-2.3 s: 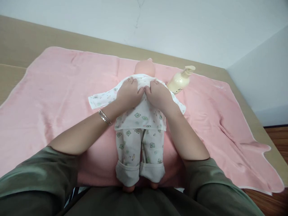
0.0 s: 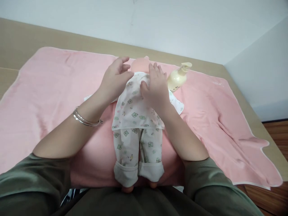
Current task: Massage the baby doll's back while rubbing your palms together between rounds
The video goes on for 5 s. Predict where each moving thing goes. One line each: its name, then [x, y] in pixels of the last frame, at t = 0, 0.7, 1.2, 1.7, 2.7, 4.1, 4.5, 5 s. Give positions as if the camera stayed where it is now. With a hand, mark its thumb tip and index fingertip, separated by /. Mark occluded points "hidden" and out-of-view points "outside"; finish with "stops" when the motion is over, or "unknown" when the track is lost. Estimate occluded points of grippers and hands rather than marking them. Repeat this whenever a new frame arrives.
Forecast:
left hand: [130, 74]/[130, 61] [133, 72]/[127, 48] [134, 74]/[129, 54] [135, 76]/[130, 54] [151, 37]/[165, 43] [111, 33]/[143, 33] [114, 24]/[142, 26] [131, 34]/[146, 35]
right hand: [144, 81]/[144, 67] [137, 89]/[133, 81] [138, 87]/[131, 78] [137, 88]/[131, 77] [201, 41]/[205, 19] [174, 63]/[170, 61] [180, 63]/[172, 59] [180, 65]/[171, 60]

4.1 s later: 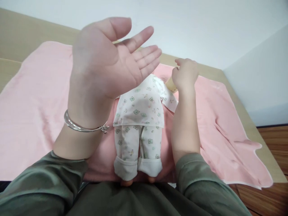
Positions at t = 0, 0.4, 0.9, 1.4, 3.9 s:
left hand: [122, 32]/[151, 34] [127, 24]/[151, 28] [141, 35]/[154, 36] [146, 41]/[156, 43] unknown
right hand: [176, 65]/[173, 62] [182, 65]/[175, 61] [182, 67]/[174, 62] [182, 67]/[173, 63] [105, 113]/[98, 56]

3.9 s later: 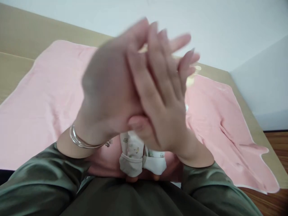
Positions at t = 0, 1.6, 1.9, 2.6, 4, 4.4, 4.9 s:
baby doll in white patterned pajamas: [140, 146] [140, 146] [140, 146] [140, 146] [146, 114] stops

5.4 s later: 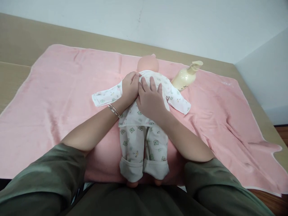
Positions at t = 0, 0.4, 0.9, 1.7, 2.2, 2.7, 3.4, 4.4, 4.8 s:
left hand: [135, 74]/[141, 79] [137, 74]/[143, 77] [147, 85]/[147, 80] [142, 80]/[143, 84] [144, 87]/[146, 90] [144, 82]/[145, 82] [147, 87]/[149, 80] [143, 81]/[142, 86] [143, 85]/[144, 85]
right hand: [139, 95]/[136, 81] [150, 82]/[152, 73] [151, 84]/[155, 81] [147, 88]/[150, 80] [151, 82]/[155, 76] [149, 83]/[155, 75] [149, 81]/[152, 78] [149, 84]/[146, 86] [151, 83]/[152, 78]

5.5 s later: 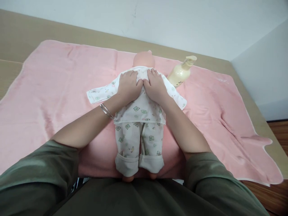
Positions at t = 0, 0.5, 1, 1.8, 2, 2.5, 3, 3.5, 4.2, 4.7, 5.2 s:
left hand: [138, 78]/[140, 77] [141, 85]/[144, 81] [139, 79]/[140, 80] [139, 77]/[139, 79] [141, 80]/[141, 78] [137, 77]/[139, 80] [138, 77]/[140, 79] [144, 82]/[144, 72] [143, 82]/[144, 74] [139, 78]/[140, 77] [139, 81]/[142, 80]
right hand: [145, 80]/[147, 69] [145, 79]/[147, 69] [145, 80]/[144, 75] [144, 82]/[145, 73] [147, 78]/[151, 70] [143, 84]/[145, 73] [143, 81]/[145, 70] [146, 77]/[146, 69] [146, 80]/[145, 73] [146, 85]/[141, 81] [147, 83]/[143, 83]

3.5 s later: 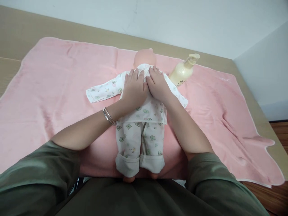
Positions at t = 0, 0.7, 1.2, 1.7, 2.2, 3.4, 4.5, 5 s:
left hand: [145, 80]/[145, 71] [144, 81]/[145, 73] [140, 77]/[140, 75] [140, 80]/[143, 79] [141, 77]/[141, 71] [110, 43]/[119, 20] [138, 58]/[145, 48] unknown
right hand: [147, 76]/[148, 67] [148, 78]/[147, 72] [147, 84]/[142, 80] [148, 82]/[144, 82] [146, 79]/[147, 70] [142, 82]/[138, 70] [181, 51]/[186, 19] [178, 44]/[188, 26]

